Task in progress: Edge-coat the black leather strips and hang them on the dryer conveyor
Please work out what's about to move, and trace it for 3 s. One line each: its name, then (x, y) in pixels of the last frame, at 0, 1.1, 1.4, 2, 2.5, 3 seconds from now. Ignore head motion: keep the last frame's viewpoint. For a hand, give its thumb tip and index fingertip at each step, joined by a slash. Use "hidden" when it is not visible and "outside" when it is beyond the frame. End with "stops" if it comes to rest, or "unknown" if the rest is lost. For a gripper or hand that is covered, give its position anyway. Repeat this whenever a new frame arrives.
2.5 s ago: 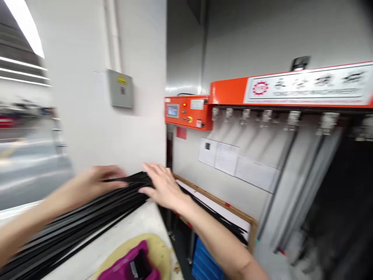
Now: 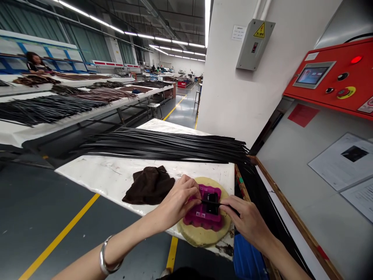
black leather strip: (212, 203) (228, 203) (225, 202) (225, 197) (222, 203) (217, 204)
left hand: (202, 199)/(199, 204) (218, 205)/(216, 207) (221, 207)/(217, 209) (212, 195)/(213, 196) (182, 172)/(186, 173) (175, 179)/(179, 181)
right hand: (224, 205)/(219, 208) (241, 200)/(239, 207) (243, 195)/(243, 207) (244, 201)/(233, 199) (228, 205)/(220, 204) (223, 206)/(216, 206)

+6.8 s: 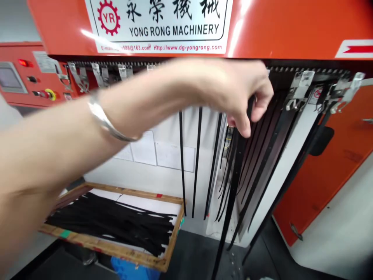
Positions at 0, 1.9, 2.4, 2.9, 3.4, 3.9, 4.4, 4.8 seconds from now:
left hand: (250, 129)/(249, 118) (194, 161)/(196, 146) unknown
right hand: (244, 225)/(236, 227) (225, 184)/(229, 170) unknown

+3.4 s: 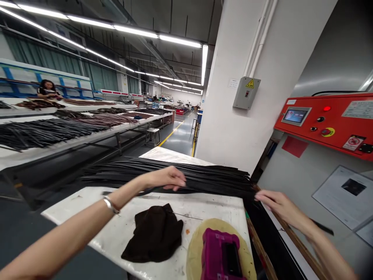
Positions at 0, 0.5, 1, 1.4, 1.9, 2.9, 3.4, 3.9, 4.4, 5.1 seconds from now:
black leather strip: (219, 194) (287, 244) (248, 234) (243, 250) (237, 256) (251, 260) (251, 255) (256, 248) (251, 252) (242, 258)
left hand: (187, 186)/(182, 189) (271, 212)/(262, 211) (244, 236)/(235, 234) (232, 248)/(227, 251) (224, 251)/(220, 258) (237, 257)/(238, 263) (245, 261)/(244, 263) (243, 250)/(245, 252) (210, 208)/(210, 213) (196, 230)/(198, 234)
right hand: (255, 196)/(258, 207) (273, 215)/(260, 214) (259, 239)/(255, 245) (251, 253)/(248, 259) (246, 258)/(240, 260) (263, 260)/(259, 266) (271, 246)/(270, 259) (273, 248)/(265, 246) (258, 255)/(252, 255) (248, 259)/(242, 262)

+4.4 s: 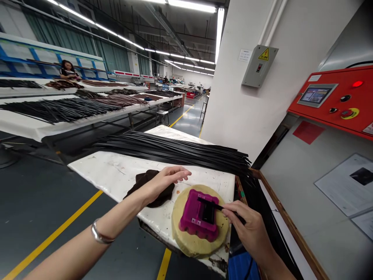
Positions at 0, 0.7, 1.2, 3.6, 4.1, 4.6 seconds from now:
black leather strip: (220, 208) (213, 212) (214, 213) hidden hidden hidden
left hand: (189, 171)/(192, 176) (176, 186)/(180, 192) (177, 187)/(181, 193) unknown
right hand: (226, 210)/(220, 210) (218, 213)/(214, 216) (220, 215)/(217, 218) unknown

